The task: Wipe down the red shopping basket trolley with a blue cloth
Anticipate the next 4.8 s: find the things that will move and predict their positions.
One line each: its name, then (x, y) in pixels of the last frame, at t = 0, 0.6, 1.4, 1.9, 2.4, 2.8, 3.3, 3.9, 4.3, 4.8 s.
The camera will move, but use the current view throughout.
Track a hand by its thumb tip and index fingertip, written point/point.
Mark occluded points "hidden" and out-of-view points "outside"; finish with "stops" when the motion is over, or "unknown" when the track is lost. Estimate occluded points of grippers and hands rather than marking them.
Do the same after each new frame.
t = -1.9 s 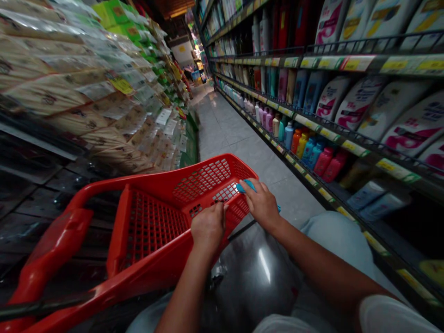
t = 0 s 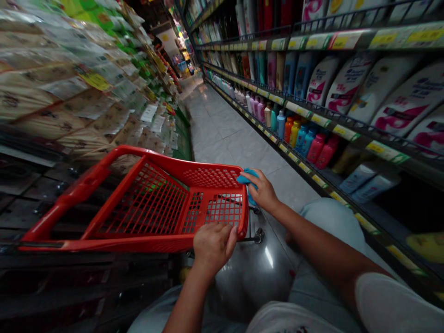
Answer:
red shopping basket trolley: (170, 202) (182, 214) (185, 238) (187, 257) (190, 250) (195, 238) (194, 229) (198, 222) (196, 214) (195, 207)
blue cloth: (248, 179) (262, 234) (280, 207) (279, 248) (270, 267) (259, 261) (239, 231) (239, 223) (233, 210) (236, 210)
left hand: (234, 228)/(230, 238) (244, 246)/(240, 258) unknown
right hand: (251, 190)/(239, 179) (261, 218)/(259, 207) (279, 206)/(276, 192) (270, 238)/(259, 225) (261, 251)/(251, 237) (249, 246)/(241, 231) (239, 232)/(233, 215) (236, 219)/(232, 205) (231, 209)/(229, 198) (234, 202)/(233, 193)

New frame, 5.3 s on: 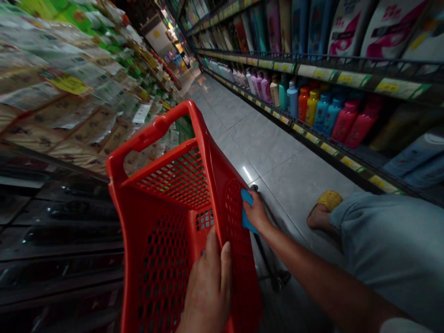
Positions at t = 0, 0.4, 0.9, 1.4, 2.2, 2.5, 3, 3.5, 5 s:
red shopping basket trolley: (189, 222) (191, 221) (193, 223) (191, 221) (178, 215) (172, 213) (167, 214) (170, 220) (213, 214)
blue cloth: (247, 207) (236, 200) (261, 190) (261, 198) (233, 103) (244, 102) (260, 135) (268, 187) (276, 136)
left hand: (223, 251)/(217, 229) (225, 259)/(222, 229) (215, 276)/(215, 248) (226, 169)/(216, 166) (211, 187)/(209, 176) (209, 200)/(212, 188) (200, 224)/(208, 214) (217, 228)/(215, 221) (263, 181)/(258, 160)
right hand: (244, 197)/(241, 187) (232, 191)/(226, 177) (260, 175)/(261, 169) (263, 187)/(262, 182) (228, 125)/(221, 104) (229, 135)/(230, 122) (240, 157)/(245, 143) (260, 190)/(252, 158) (276, 139)/(279, 116)

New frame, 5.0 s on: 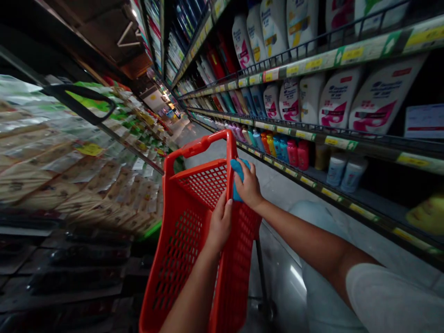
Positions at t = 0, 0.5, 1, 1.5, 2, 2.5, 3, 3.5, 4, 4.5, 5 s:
red shopping basket trolley: (201, 231) (206, 224) (192, 222) (192, 222) (192, 222) (192, 222) (192, 222) (192, 222) (199, 223) (203, 218) (203, 218)
blue cloth: (238, 174) (241, 191) (230, 199) (234, 206) (239, 210) (216, 201) (235, 219) (235, 217) (240, 180) (237, 181) (241, 176)
left hand: (231, 202)/(229, 190) (230, 201)/(229, 190) (234, 208)/(229, 197) (227, 205)/(222, 199) (231, 207)/(226, 205) (224, 205)/(222, 196) (231, 212)/(230, 203) (229, 212)/(224, 212) (232, 209)/(220, 192) (234, 209)/(223, 194) (226, 213)/(222, 197)
right hand: (238, 176)/(238, 162) (242, 195)/(241, 176) (231, 213)/(232, 181) (232, 201)/(235, 194) (235, 207)/(235, 194) (233, 216)/(219, 205) (234, 217)/(222, 190) (228, 226)/(221, 199) (243, 186)/(235, 173) (235, 187)/(240, 171) (239, 179)/(236, 167)

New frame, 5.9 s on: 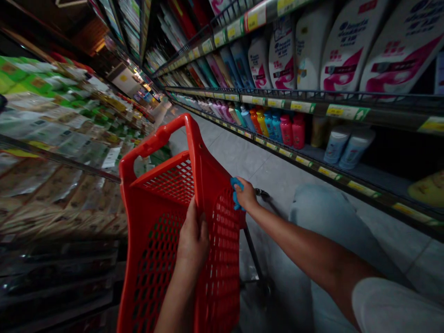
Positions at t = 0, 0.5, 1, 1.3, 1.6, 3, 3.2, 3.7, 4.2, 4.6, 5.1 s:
red shopping basket trolley: (179, 227) (175, 232) (173, 237) (169, 241) (166, 246) (165, 255) (165, 253) (166, 246) (165, 241) (165, 236) (161, 247)
blue cloth: (217, 183) (214, 193) (233, 212) (222, 219) (224, 220) (220, 210) (213, 240) (222, 236) (235, 221) (218, 235) (207, 272)
left hand: (202, 216)/(195, 195) (200, 218)/(192, 197) (196, 218)/(188, 197) (193, 218)/(185, 198) (191, 217)/(183, 198) (191, 257)/(196, 242) (192, 259)/(199, 246) (191, 256)/(198, 246) (192, 255)/(196, 246) (190, 252)/(195, 245) (188, 270)/(192, 256)

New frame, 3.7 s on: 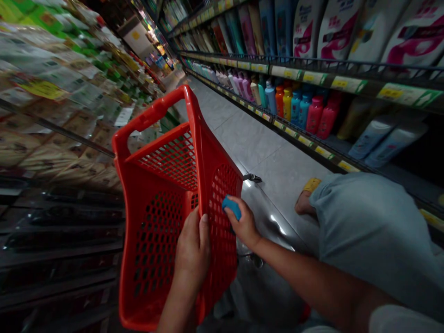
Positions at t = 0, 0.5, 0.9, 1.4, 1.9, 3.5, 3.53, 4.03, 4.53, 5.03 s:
red shopping basket trolley: (179, 203) (179, 199) (179, 195) (174, 204) (170, 208) (169, 215) (169, 217) (177, 237) (188, 225) (196, 214)
blue cloth: (231, 207) (242, 197) (228, 205) (218, 234) (226, 256) (230, 254) (224, 249) (206, 176) (201, 147) (194, 134)
left hand: (206, 215)/(210, 210) (207, 215)/(208, 210) (205, 212)/(207, 208) (202, 228)/(204, 218) (201, 263)/(203, 252) (217, 273)/(214, 256) (219, 275)/(216, 258) (255, 314)/(249, 288) (197, 289)/(205, 267) (143, 213)/(109, 198)
right hand: (228, 203)/(229, 194) (240, 193)/(241, 191) (224, 206)/(226, 198) (212, 232)/(213, 212) (219, 247)/(220, 230) (222, 254)/(219, 233) (216, 252)/(212, 229) (207, 196)/(203, 182) (202, 155)/(204, 148) (190, 136)/(192, 127)

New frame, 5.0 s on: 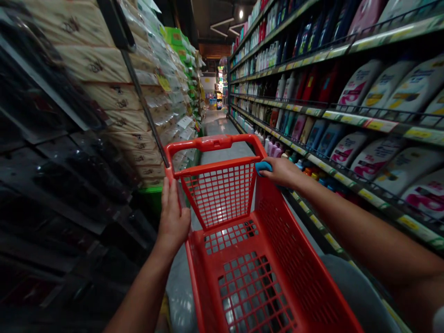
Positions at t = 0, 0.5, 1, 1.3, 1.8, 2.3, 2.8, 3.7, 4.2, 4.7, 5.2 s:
red shopping basket trolley: (236, 236) (230, 238) (222, 238) (221, 236) (216, 235) (214, 232) (213, 231) (216, 219) (217, 217) (217, 213) (220, 212)
blue cloth: (263, 167) (257, 147) (189, 168) (217, 159) (203, 166) (172, 180) (193, 172) (187, 192) (217, 181) (217, 181) (238, 171)
left hand: (185, 206)/(176, 177) (182, 210)/(160, 183) (179, 209)/(158, 185) (185, 214)/(199, 201) (190, 221)/(200, 221) (176, 220)/(182, 238) (176, 221)/(180, 241) (181, 218)/(180, 239) stops
right hand: (261, 167)/(262, 162) (253, 154)/(258, 148) (191, 170)/(195, 167) (209, 164)/(215, 161) (200, 170)/(203, 166) (183, 180)/(180, 172) (202, 176)/(198, 163) (191, 198)/(183, 188) (212, 188)/(209, 176) (225, 182)/(222, 171) (233, 180)/(232, 169)

